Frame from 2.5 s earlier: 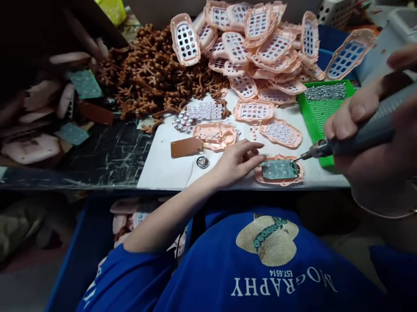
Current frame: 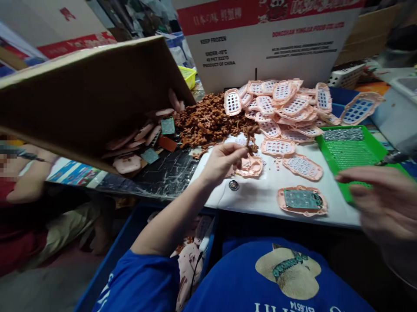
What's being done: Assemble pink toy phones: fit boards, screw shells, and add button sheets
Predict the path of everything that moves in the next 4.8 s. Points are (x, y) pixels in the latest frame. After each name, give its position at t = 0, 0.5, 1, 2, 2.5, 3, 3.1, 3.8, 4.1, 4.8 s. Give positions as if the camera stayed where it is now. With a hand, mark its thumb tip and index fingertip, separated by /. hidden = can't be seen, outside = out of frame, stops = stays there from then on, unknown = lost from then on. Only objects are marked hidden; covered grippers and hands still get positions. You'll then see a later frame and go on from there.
pink phone back shell with green circuit board: (302, 201) (307, 199) (287, 196) (289, 196) (294, 195) stops
brown plastic antlers: (251, 147) (341, 186) (318, 186) (305, 189) (304, 189) (307, 198) stops
left hand: (248, 150)/(245, 156) (312, 217)/(309, 184) (282, 210)/(288, 190) (284, 211)/(288, 190) (298, 211)/(313, 196) (296, 212)/(302, 196) (295, 210)/(310, 196) (293, 210)/(306, 199) (299, 212)/(306, 192) (299, 210)/(304, 199)
right hand: (349, 192)/(355, 179) (332, 192)/(327, 188) (312, 193)/(314, 199) (304, 196)/(310, 182) (307, 189)/(302, 181) (305, 188)/(303, 185) (305, 188)/(303, 185) (306, 188)/(304, 186) stops

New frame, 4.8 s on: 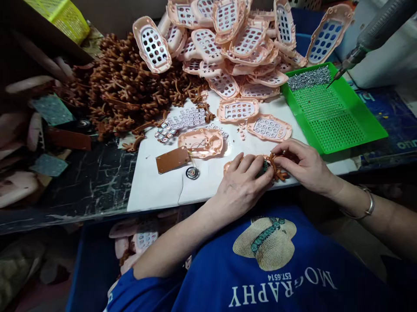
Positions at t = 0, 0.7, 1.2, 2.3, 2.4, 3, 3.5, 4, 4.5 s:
pink phone back shell with green circuit board: (262, 168) (262, 170) (261, 170) (263, 172) (262, 171) (260, 158) (279, 114) (282, 119) (263, 131)
brown plastic antlers: (278, 169) (277, 170) (277, 170) (273, 168) (278, 168) (262, 129) (273, 82) (265, 98) (258, 110)
pink phone front shell with button sheet: (270, 128) (270, 128) (270, 128) (270, 128) (270, 128) (270, 128) (270, 128) (270, 128) (254, 135)
left hand: (269, 182)/(274, 168) (269, 186)/(270, 168) (269, 184)/(267, 171) (268, 187)/(269, 164) (267, 188)/(264, 158) (282, 162)/(265, 134) (236, 121)/(238, 119) (229, 110)/(227, 111) (191, 110)/(192, 112)
right hand: (276, 158)/(274, 155) (273, 160)/(272, 157) (274, 159)/(273, 156) (272, 170)/(272, 163) (276, 163)/(276, 154) (263, 178)/(266, 142) (273, 132)/(277, 90) (273, 133)/(280, 98) (260, 138)/(268, 119)

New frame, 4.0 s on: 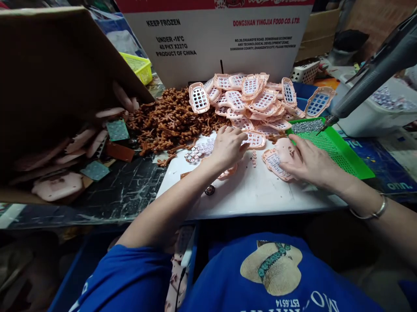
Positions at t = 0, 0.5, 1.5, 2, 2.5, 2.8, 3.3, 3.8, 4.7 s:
pink phone back shell with green circuit board: (287, 153) (272, 161) (277, 198) (285, 201) (282, 203) (285, 207) (282, 204) (278, 205) (281, 211)
brown plastic antlers: (275, 138) (269, 145) (267, 185) (269, 181) (264, 180) (265, 181) (266, 185) (265, 192) (264, 191)
pink phone front shell with button sheet: (275, 165) (266, 163) (281, 214) (292, 216) (290, 215) (289, 215) (287, 215) (283, 198) hidden
left hand: (247, 143)/(245, 143) (224, 143)/(223, 143) (274, 208)/(273, 182) (277, 203)/(277, 182) (268, 193)/(272, 180) (270, 196)/(275, 185) (273, 199)/(274, 187) (270, 206)/(272, 191) (272, 208)/(269, 196)
right hand: (280, 164)/(286, 138) (270, 166)/(276, 152) (278, 202)/(273, 177) (279, 190)/(275, 182) (278, 186)/(276, 187) (280, 189)/(278, 190) (278, 194)/(274, 190) (277, 200)/(271, 195) (276, 196)/(275, 196)

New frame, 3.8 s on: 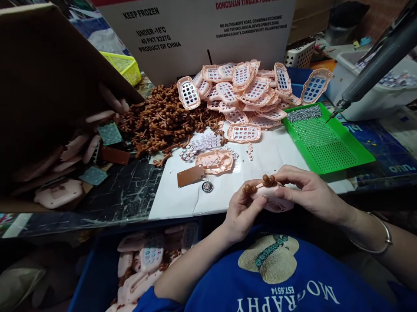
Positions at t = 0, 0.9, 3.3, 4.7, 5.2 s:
gray electric screwdriver: (375, 71) (375, 71) outside (407, 54) (375, 78)
pink phone back shell with green circuit board: (274, 197) (277, 203) (281, 224) (291, 175) (290, 177)
brown plastic antlers: (259, 185) (259, 184) (286, 194) (283, 149) (283, 151)
left hand: (265, 199)/(267, 183) (268, 200)/(264, 188) (289, 219)/(295, 212) (295, 163)/(289, 158) (295, 163)/(290, 159)
right hand: (271, 193)/(265, 188) (271, 188)/(271, 189) outside/(368, 65) (368, 83)/(373, 72) (343, 111)/(347, 94)

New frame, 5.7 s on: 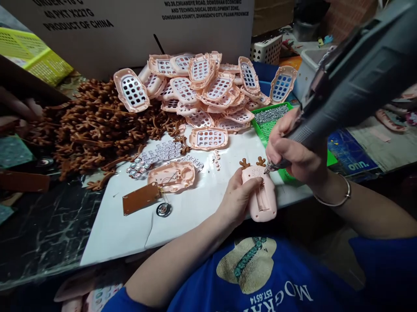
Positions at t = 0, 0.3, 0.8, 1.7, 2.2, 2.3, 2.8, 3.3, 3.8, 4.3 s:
gray electric screwdriver: (355, 91) (394, 71) (370, 75) (324, 104) (330, 89) (388, 81) (370, 70) (386, 74) (350, 134) (365, 114)
pink phone back shell with green circuit board: (259, 193) (261, 192) (262, 190) (262, 193) (264, 195) (263, 198) (271, 210) (246, 175) stops
brown plastic antlers: (253, 162) (253, 162) (253, 161) (246, 165) (248, 166) (256, 167) (275, 176) (236, 149) (231, 151) (235, 151)
left hand: (264, 177)/(257, 171) (265, 181)/(259, 171) (262, 180)/(260, 170) (268, 185)/(263, 171) (270, 186)/(266, 173) (271, 192)/(267, 180) (278, 223)/(284, 208) (253, 175)/(256, 167) (249, 174)/(251, 166) (252, 171)/(251, 164)
right hand: (277, 147)/(283, 134) (320, 99)/(332, 88) (309, 106)/(316, 99) (256, 147)/(262, 130) (254, 159)/(255, 142) (289, 135)/(297, 111) (310, 103)/(320, 95) (320, 96)/(338, 86) (280, 167)/(289, 134) (267, 181)/(273, 165)

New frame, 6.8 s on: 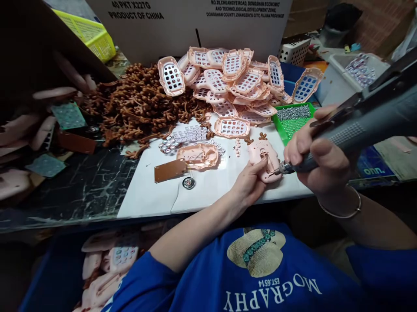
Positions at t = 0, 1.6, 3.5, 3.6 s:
gray electric screwdriver: (368, 123) (356, 140) hidden hidden
pink phone back shell with green circuit board: (265, 161) (245, 183) outside outside
brown plastic antlers: (256, 139) (274, 168) hidden hidden
left hand: (271, 158)/(274, 156) (246, 191)/(251, 176) (87, 311)/outside unknown
right hand: (311, 143)/(318, 117) (279, 183)/(275, 165) (204, 195)/(199, 193) (194, 193)/(194, 189)

